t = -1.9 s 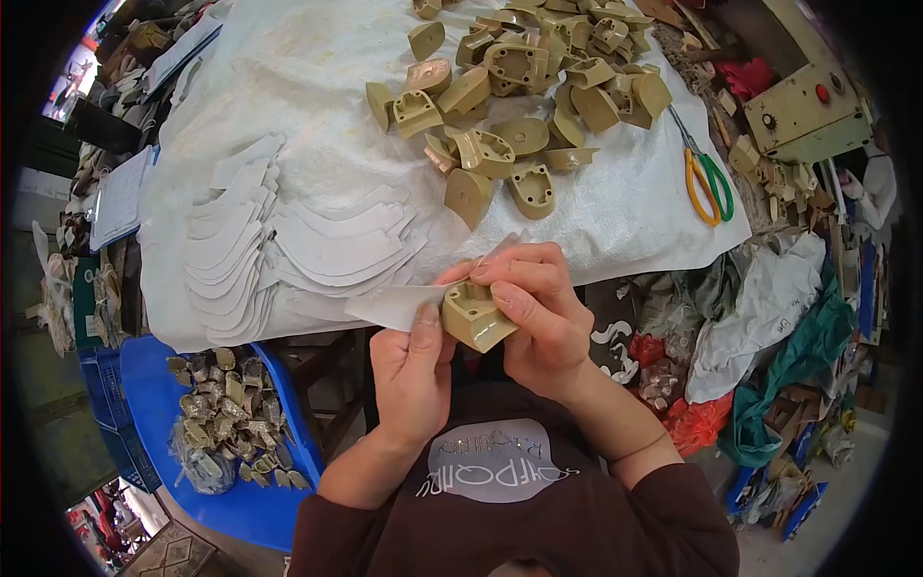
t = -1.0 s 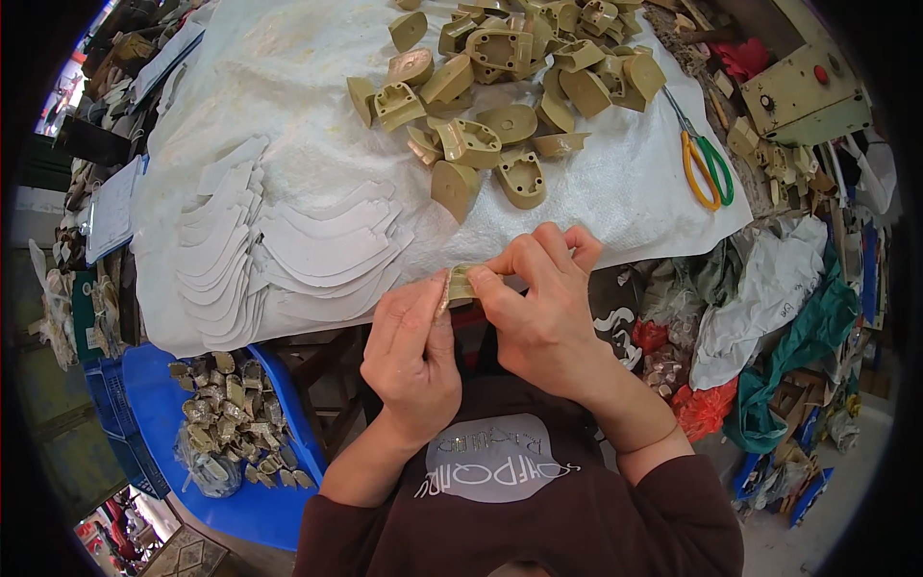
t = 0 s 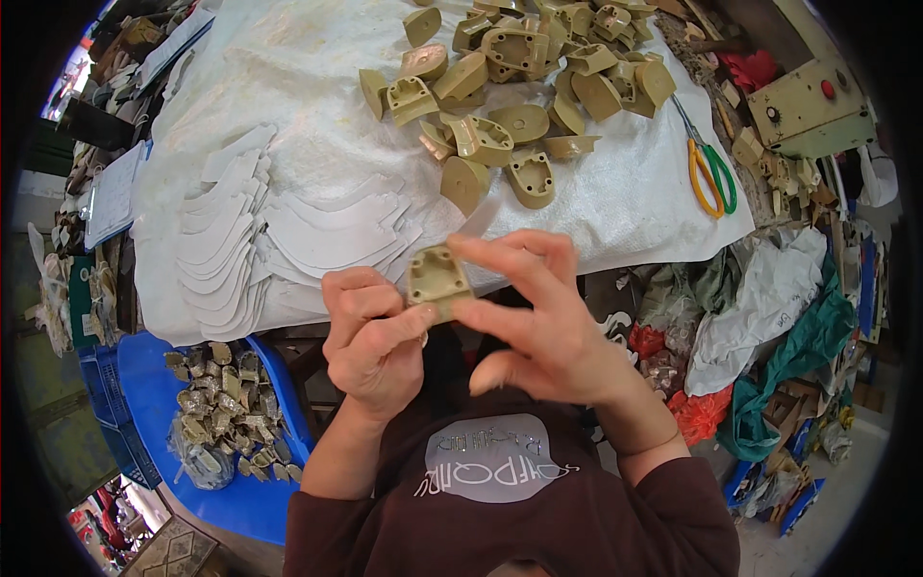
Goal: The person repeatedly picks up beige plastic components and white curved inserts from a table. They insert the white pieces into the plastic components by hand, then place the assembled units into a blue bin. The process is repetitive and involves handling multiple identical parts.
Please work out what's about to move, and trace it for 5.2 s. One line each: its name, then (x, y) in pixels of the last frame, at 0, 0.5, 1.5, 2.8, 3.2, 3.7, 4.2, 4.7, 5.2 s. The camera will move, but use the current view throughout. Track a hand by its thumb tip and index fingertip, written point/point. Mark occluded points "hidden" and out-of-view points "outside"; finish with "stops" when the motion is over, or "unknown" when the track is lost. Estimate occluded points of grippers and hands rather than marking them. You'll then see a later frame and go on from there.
beige plastic heel block: (437, 281) (480, 324) (489, 314) (497, 303) (481, 306) (490, 337) (462, 297) (461, 277) (477, 302)
white curved strip: (489, 299) (506, 287) (497, 295) (476, 302) (464, 286) (467, 318) (443, 276) (452, 268) (483, 277)
left hand: (439, 306)/(428, 312) (471, 342)/(467, 345) (481, 325)/(479, 333) (499, 337)/(489, 323) (472, 314)/(480, 241) (450, 329)/(465, 246) (439, 294)/(418, 225) (462, 310)/(413, 212) (466, 320)/(466, 260)
right hand: (474, 352)/(467, 302) (545, 277)/(509, 263) (498, 322)/(478, 256) (512, 324)/(494, 246) (488, 348)/(497, 261) (468, 305)/(458, 303) (485, 310)/(461, 242) (467, 297)/(478, 243) (497, 252)/(489, 269)

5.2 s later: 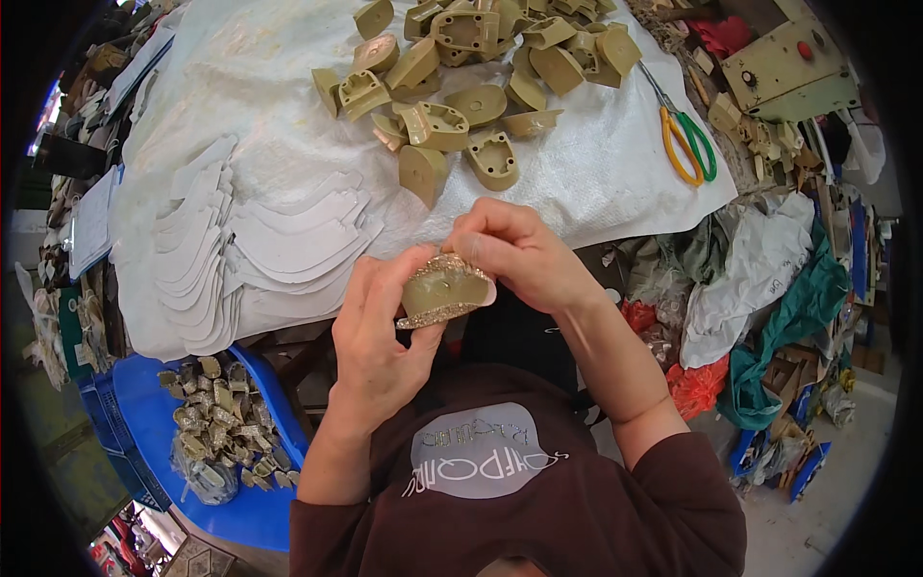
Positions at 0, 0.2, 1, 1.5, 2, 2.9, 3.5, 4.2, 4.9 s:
beige plastic heel block: (443, 293) (442, 293) (431, 279) (211, 377) hidden hidden hidden hidden hidden
white curved strip: (447, 267) (440, 266) (431, 242) (208, 363) hidden hidden hidden hidden hidden
beige plastic heel block: (492, 159) (492, 159) (492, 159) (492, 159) (492, 159) (492, 159) (495, 162) (523, 256) (440, 289)
white curved strip: hidden hidden hidden (287, 248) (281, 241) (468, 204) (385, 242) (383, 260) (375, 282)
left hand: (436, 312)/(426, 250) (442, 309)/(429, 249) (448, 278)/(405, 257) (226, 378)/(191, 375) (289, 317)/(279, 286) (290, 243)/(292, 212) (352, 242)/(398, 207) (359, 264)/(395, 230) (389, 284)/(425, 248)
right hand: (458, 239)/(453, 257) (454, 259)/(454, 261) (445, 257)/(424, 229) (349, 264)/(330, 241) (350, 242)/(341, 241) (527, 220)/(545, 196) (475, 196)/(496, 153) (511, 269)/(545, 224) (457, 283)/(449, 271)

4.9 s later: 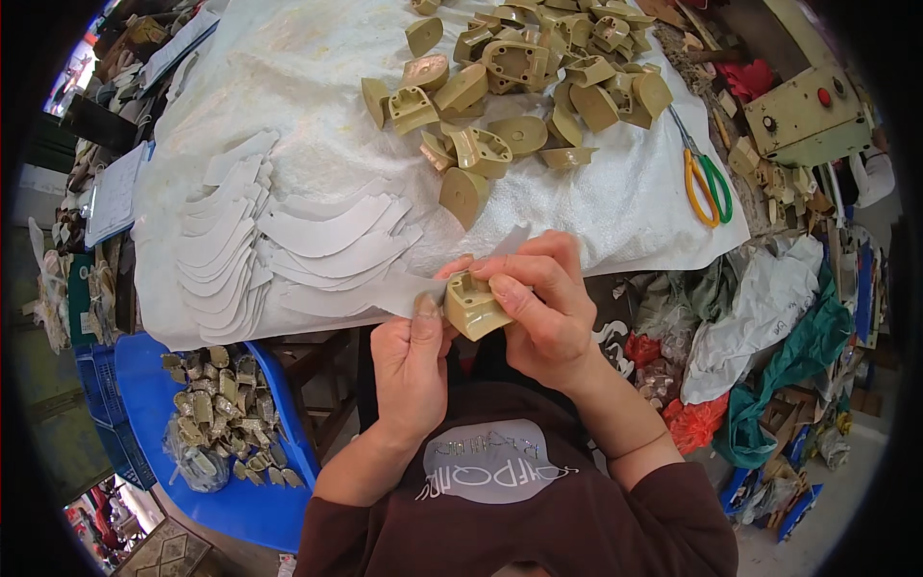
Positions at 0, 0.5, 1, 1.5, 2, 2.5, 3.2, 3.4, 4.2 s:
beige plastic heel block: (476, 306) (469, 287) (471, 288) (487, 314) (467, 319) (465, 333) (464, 302) (473, 323) (473, 299)
white curved strip: (415, 293) (433, 288) (456, 295) (470, 314) (446, 309) (491, 282) (487, 298) (489, 306) (490, 318)
left hand: (427, 296)/(461, 265) (425, 295)/(433, 279) (447, 306)/(456, 284) (473, 316)/(461, 308) (465, 325)/(452, 320) (464, 342)/(447, 346) (454, 324)/(450, 322) (470, 335)/(456, 337) (476, 309)/(461, 297)
right hand: (488, 302)/(488, 290) (498, 307)/(475, 295) (496, 303)/(479, 287) (486, 331)/(474, 308) (475, 340)/(461, 299) (521, 277)/(492, 270) (504, 318)/(474, 288) (494, 326)/(476, 282) (481, 303)/(490, 288)

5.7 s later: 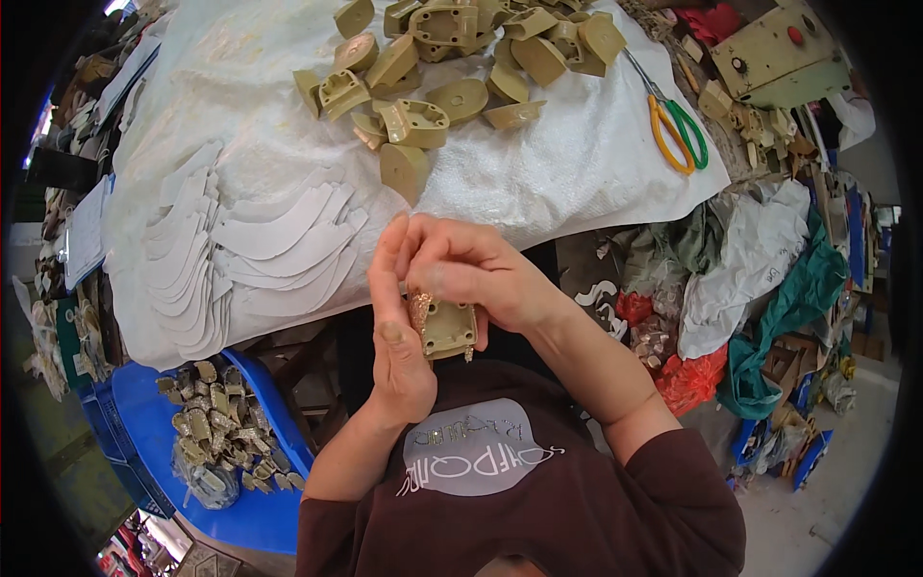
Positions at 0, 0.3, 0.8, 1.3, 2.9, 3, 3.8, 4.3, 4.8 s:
beige plastic heel block: (446, 325) (429, 314) (411, 290) (435, 282) (396, 290) (322, 312) hidden hidden hidden
white curved strip: (420, 309) (411, 297) (390, 271) (431, 268) (394, 255) (326, 282) hidden hidden hidden
beige plastic heel block: (415, 123) (415, 123) (415, 123) (415, 123) (415, 123) (415, 123) (415, 123) (415, 123) (502, 135)
white curved strip: hidden hidden hidden hidden hidden (272, 235) (254, 229) (293, 270) (352, 208)
left hand: (386, 325)/(401, 221) (392, 306)/(372, 225) (370, 286)/(369, 220) (472, 331)/(375, 232) (418, 292)/(370, 287) (343, 316)/(291, 303) (303, 298)/(298, 270) (304, 283)/(335, 249) (371, 217)/(389, 167)
right hand: (426, 279)/(414, 287) (433, 307)/(399, 277) (441, 301)/(405, 240) (433, 298)/(430, 250) (409, 279)/(392, 236) (374, 274)/(355, 235) (319, 213)/(313, 215) (416, 229)/(378, 208) (493, 157)/(490, 128)

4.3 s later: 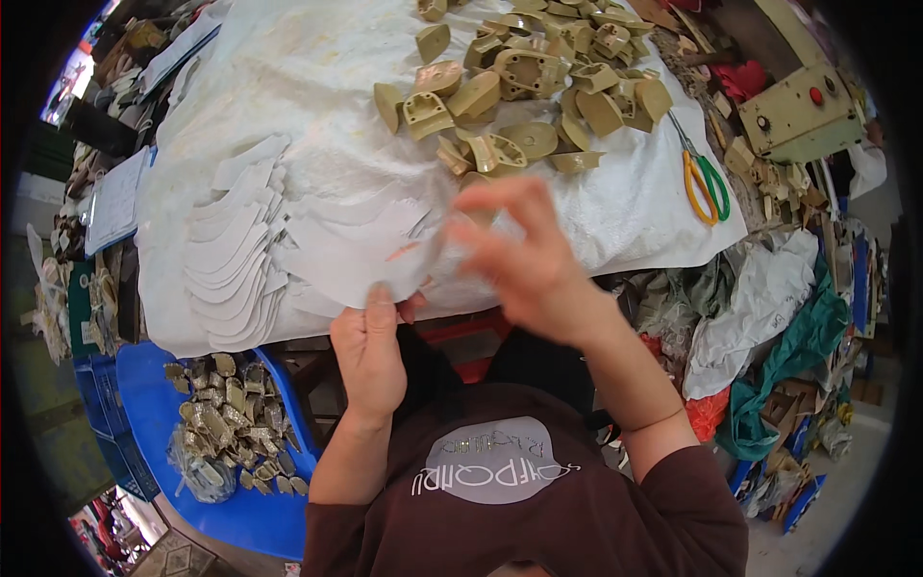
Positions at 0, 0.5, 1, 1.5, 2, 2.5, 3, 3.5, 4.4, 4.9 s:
beige plastic heel block: (498, 153) (567, 179) (538, 303) (499, 315) (480, 300) (472, 289) (482, 346) (438, 307) (481, 316) (488, 325)
white curved strip: (372, 274) (443, 225) (436, 273) (433, 297) (435, 294) (459, 296) hidden hidden (469, 296) (493, 306)
left hand: (379, 289)/(408, 261) (457, 236)/(470, 193) (439, 287)/(454, 244) (447, 313)/(471, 265) (415, 308)/(423, 279) (452, 314)/(448, 289) (484, 330)/(460, 331) (444, 329)/(430, 330) (477, 337)/(478, 343) (478, 340)/(476, 347)
right hand: (491, 253)/(468, 229) (555, 197)/(556, 170) (524, 306)/(555, 266) (499, 307)/(514, 295) (498, 315)/(487, 301) (497, 309)/(482, 291) (493, 352)/(474, 332) (495, 339)/(496, 299) (512, 315)/(481, 299) (497, 335)/(475, 279)

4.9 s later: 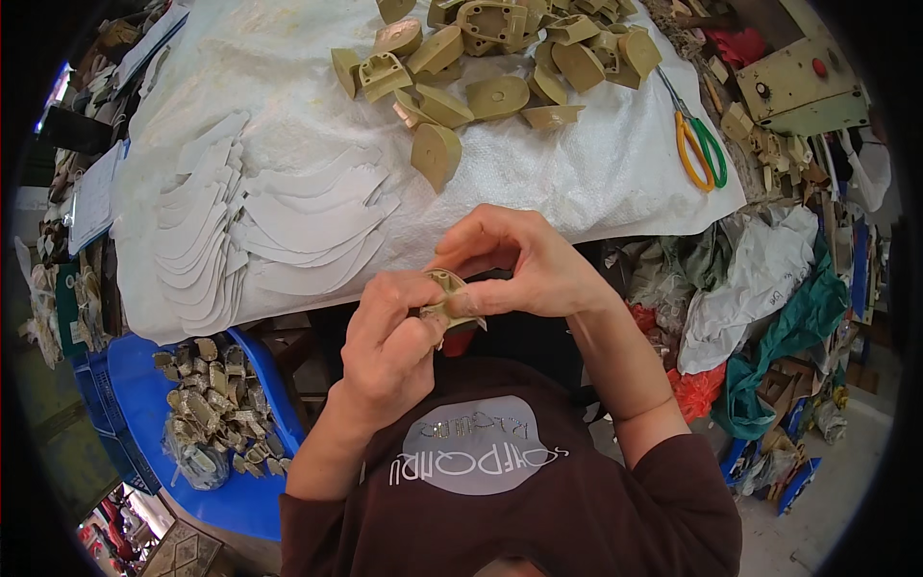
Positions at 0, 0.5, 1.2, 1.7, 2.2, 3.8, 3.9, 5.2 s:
beige plastic heel block: (448, 299) (448, 290) (455, 286) (446, 305) (463, 334) (452, 300) (451, 298) (203, 361)
white curved strip: (451, 277) (453, 282) (440, 307) (423, 288) (433, 312) (449, 271) (448, 269) (203, 346)
left hand: (442, 314)/(435, 323) (449, 303)/(430, 291) (461, 310)/(451, 309) (434, 304)/(428, 227) (415, 323)/(417, 225) (451, 317)/(442, 261) (455, 316)/(440, 262) (222, 362)/(186, 360)
right hand: (460, 309)/(437, 247) (457, 300)/(456, 272) (488, 292)/(457, 247) (450, 343)/(441, 255) (440, 303)/(429, 297) (467, 265)/(466, 270) (467, 259)/(464, 266) (369, 241)/(355, 215)

